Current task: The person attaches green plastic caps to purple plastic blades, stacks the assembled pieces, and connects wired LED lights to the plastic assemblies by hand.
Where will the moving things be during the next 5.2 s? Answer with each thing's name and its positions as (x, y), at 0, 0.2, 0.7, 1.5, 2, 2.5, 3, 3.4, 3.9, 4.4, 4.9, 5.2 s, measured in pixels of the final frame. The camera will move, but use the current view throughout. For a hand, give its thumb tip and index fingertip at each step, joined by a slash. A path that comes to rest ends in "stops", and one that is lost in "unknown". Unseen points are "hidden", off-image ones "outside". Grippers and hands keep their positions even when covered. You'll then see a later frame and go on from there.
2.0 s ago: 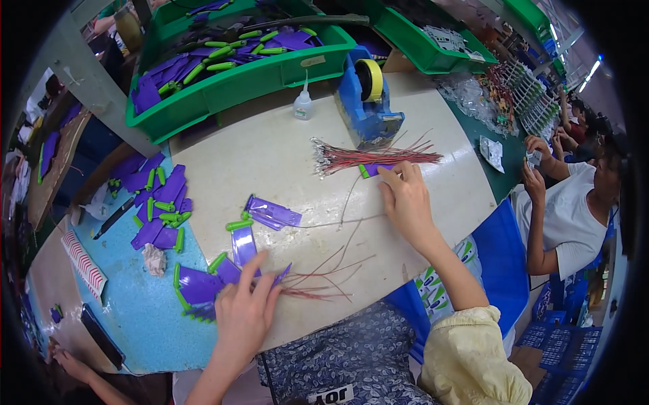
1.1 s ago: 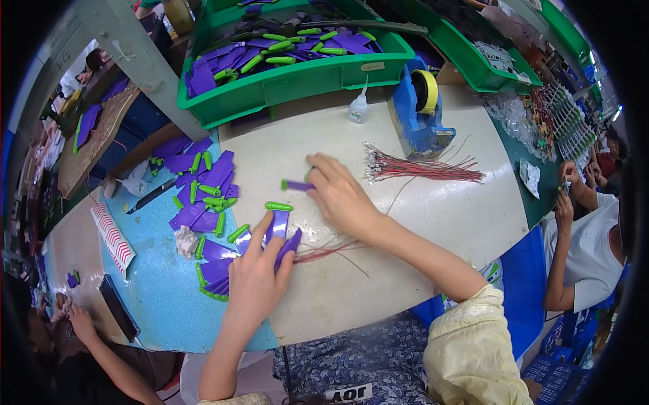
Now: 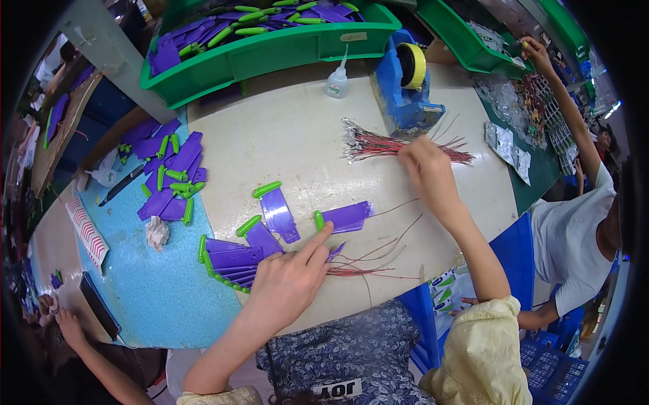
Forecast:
stack of wired purple blades with green caps: (235, 263) (237, 266) (282, 255) (282, 255) (282, 255) (282, 255) (282, 255) (290, 257) (293, 287) (288, 283) (314, 255) (307, 255)
wired purple blade with green cap: (343, 218) (342, 225) (393, 227) (360, 278) (348, 274) (354, 272) (372, 290) (365, 231) hidden hidden hidden hidden
left hand: (327, 269)/(315, 258) (322, 277)/(312, 267) (386, 244)/(376, 211) (365, 275)/(368, 272) (359, 270)/(359, 270) (361, 281)/(349, 265) (375, 286)/(369, 273) (283, 285)/(241, 238) (295, 298)/(282, 270) (290, 293)/(273, 267) (371, 277)/(322, 225) (352, 277)/(317, 229)
right hand: (407, 162)/(405, 156) (366, 200)/(361, 174) (378, 238)/(395, 224) (408, 268)/(410, 259) (382, 296)/(383, 289) (374, 274)/(375, 254) (374, 282)/(374, 266) (377, 227)/(367, 196) (330, 278)/(287, 259) (330, 281)/(289, 254) (343, 288)/(328, 225) (350, 295)/(368, 203)

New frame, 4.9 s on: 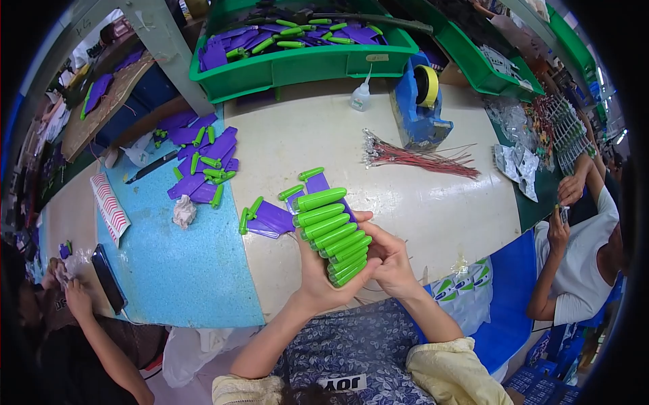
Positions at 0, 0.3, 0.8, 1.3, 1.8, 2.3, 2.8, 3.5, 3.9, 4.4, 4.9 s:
stack of wired purple blades with green caps: (333, 235) (325, 238) (327, 243) (319, 249) (317, 252) (306, 248) (109, 93) (120, 71) stops
wired purple blade with green cap: (317, 184) (317, 184) (317, 184) (317, 184) (317, 184) (317, 184) (325, 196) (316, 217) (318, 233) (312, 243) hidden
small stack of wired purple blades with green caps: (272, 218) (272, 218) (272, 218) (272, 218) (272, 218) (272, 218) (272, 218) (277, 219) (292, 225) (299, 240) (287, 243)
left hand: (380, 267)/(341, 213) (362, 268)/(335, 220) (356, 271)/(326, 228) (355, 280)/(320, 231) (348, 277)/(322, 238) (353, 275)/(332, 235) (104, 65)/(107, 66) (259, 233)/(271, 196) (279, 236)/(276, 217) (271, 244)/(279, 220) (297, 253)/(287, 233)
right hand: (354, 276)/(344, 219) (360, 278)/(382, 196) (329, 290)/(344, 218) (323, 299)/(330, 219) (318, 283)/(325, 232) (326, 308)/(331, 199) (343, 208)/(338, 204) (322, 217)/(326, 209) (323, 236)/(318, 210) (323, 249)/(313, 227) (310, 249)/(298, 227)

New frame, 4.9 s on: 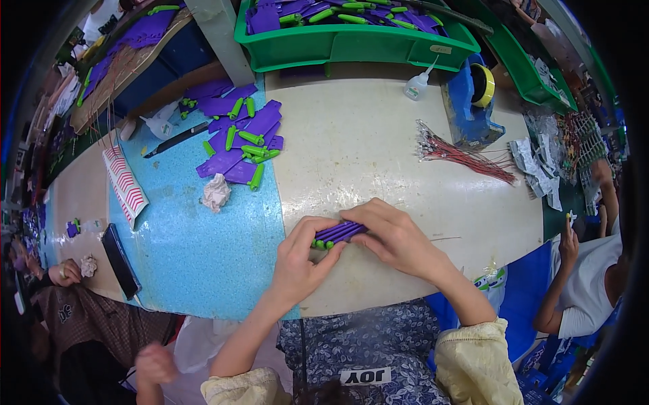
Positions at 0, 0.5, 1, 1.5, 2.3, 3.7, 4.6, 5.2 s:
small stack of wired purple blades with green caps: (338, 234) (350, 245) (343, 246) (149, 40) (138, 23) stops
purple blade with green cap: hidden hidden (377, 247) (388, 224) (388, 224) (319, 218) (276, 201) (196, 201)
mallet with yellow head and dark handle: (430, 0) (430, 0) (430, 0) (430, 0) (475, 49) (438, 14) stops
left hand: (341, 243)/(334, 222) (364, 257)/(348, 222) (354, 261)/(347, 222) (122, 36)/(131, 38) (367, 212)/(373, 172) (331, 217)/(320, 198) (274, 176)/(270, 160) (206, 213)/(186, 186)
right hand: (355, 240)/(346, 216) (359, 255)/(350, 221) (369, 254)/(374, 239) (437, 49)/(448, 37) (463, 67)/(461, 91) (417, 7)/(427, 7) (310, 222)/(279, 181) (237, 110)/(253, 98)

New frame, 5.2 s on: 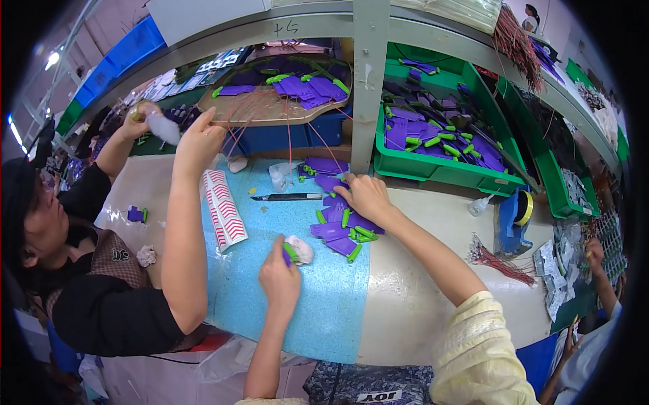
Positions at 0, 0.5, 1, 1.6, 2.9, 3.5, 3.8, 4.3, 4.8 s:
large bunch of purple blades with green caps: hidden (384, 253) (380, 228) (424, 291) (386, 315) (338, 344) (346, 324) (322, 332) (327, 324)
small bunch of purple blades with green caps: hidden (418, 225) (417, 262) (412, 310) (394, 331) (354, 283) (382, 315) (373, 304) (366, 317)
left hand: (288, 264)/(280, 237) (380, 266)/(373, 231) (361, 241)/(357, 212) (404, 280)/(394, 262) (367, 296)/(373, 304) (318, 304)/(338, 320) (327, 292)/(342, 286) (338, 311)/(339, 317) (333, 300)/(338, 290)
right hand: (337, 189)/(350, 182) (397, 227)/(399, 239) (414, 238)/(418, 216) (410, 305)/(408, 282) (396, 313)/(391, 292) (338, 303)/(341, 293) (359, 336)/(369, 308) (374, 303)/(362, 285) (353, 331)/(356, 312)

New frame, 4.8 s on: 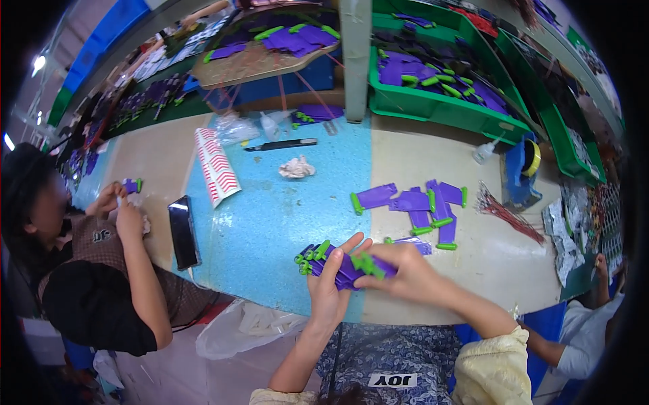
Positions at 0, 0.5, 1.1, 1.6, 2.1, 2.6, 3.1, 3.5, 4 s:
large bunch of purple blades with green caps: (327, 263) (368, 196) (402, 226) (417, 185) (436, 239) (447, 288) (450, 277) stops
small bunch of purple blades with green caps: (373, 266) (439, 196) (457, 239) (500, 229) (475, 281) (499, 269) (515, 261) stops
bunch of purple blades with green caps: hidden hidden hidden hidden hidden hidden hidden (408, 245) (437, 208)
left hand: (336, 248)/(342, 238) (362, 205)/(358, 186) (417, 232)/(412, 211) (409, 203)/(403, 179) (438, 249)/(436, 217) (447, 285)/(445, 275) (439, 309)/(445, 316) (422, 237)/(415, 216) (451, 219)/(444, 194)
right hand: (359, 284)/(362, 263) (423, 202)/(431, 188) (427, 257)/(435, 229) (475, 227)/(474, 225) (453, 271)/(462, 253) (497, 276)/(500, 253) (448, 241)/(435, 228) (419, 279)/(419, 256) (497, 210)/(497, 201)

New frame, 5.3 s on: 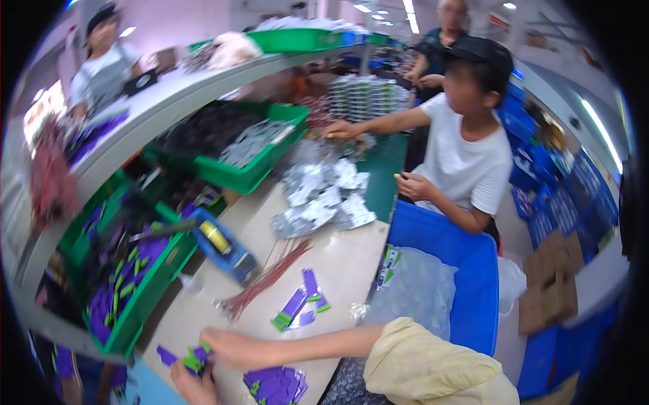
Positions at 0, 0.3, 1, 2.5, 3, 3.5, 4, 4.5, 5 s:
bunch of purple blades with green caps: (195, 360) (195, 369) outside outside outside (253, 350) (263, 354) (257, 356) (257, 358)
small bunch of purple blades with green caps: hidden hidden (217, 326) (210, 338) (237, 399) (284, 344) (297, 304) stops
left hand: (206, 365)/(192, 360) (185, 370)/(185, 362) (209, 392)/(220, 390) outside/(215, 396) (211, 396)/(211, 382) (269, 343)/(265, 336) (245, 351)/(278, 334) (242, 366)/(244, 355) (245, 352)/(216, 327)
right hand: (213, 355)/(205, 340) (223, 363)/(217, 355) (221, 340)/(210, 333) (218, 349)/(210, 341) (246, 402)/(227, 392) (290, 340)/(259, 335) (274, 328)/(257, 319) (258, 290)/(255, 287) (238, 339)/(236, 338)

